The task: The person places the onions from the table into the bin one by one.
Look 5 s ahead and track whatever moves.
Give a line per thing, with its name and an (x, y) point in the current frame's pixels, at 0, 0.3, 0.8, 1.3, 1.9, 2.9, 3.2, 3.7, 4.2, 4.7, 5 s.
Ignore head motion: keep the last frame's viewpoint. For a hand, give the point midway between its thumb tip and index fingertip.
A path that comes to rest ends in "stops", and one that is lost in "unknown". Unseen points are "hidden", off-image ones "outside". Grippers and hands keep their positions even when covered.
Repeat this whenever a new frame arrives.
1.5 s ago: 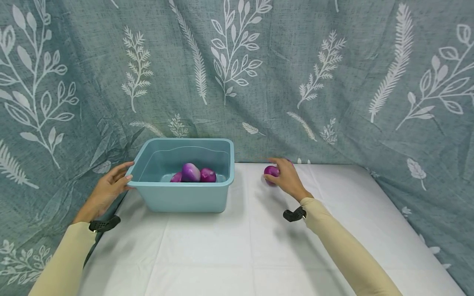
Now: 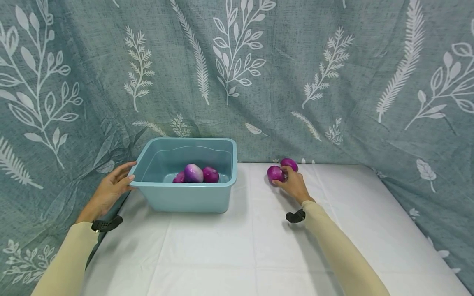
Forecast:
purple onion: (276, 174) (275, 174) (275, 175) (275, 170) (265, 164) (239, 161) (231, 162) (198, 181) hidden hidden hidden
right hand: (281, 174) (281, 173) (280, 174) (279, 170) (271, 165) (246, 162) (238, 164) (240, 166) (273, 162) (292, 165) (296, 166)

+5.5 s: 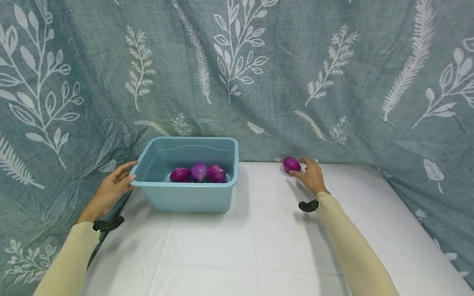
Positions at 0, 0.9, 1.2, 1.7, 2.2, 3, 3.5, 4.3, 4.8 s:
purple onion: (292, 165) (292, 166) (291, 168) (288, 167) (282, 165) (267, 161) (257, 160) (239, 161) (228, 164)
right hand: (299, 164) (296, 164) (295, 167) (293, 166) (287, 165) (273, 162) (264, 162) (247, 162) (236, 166)

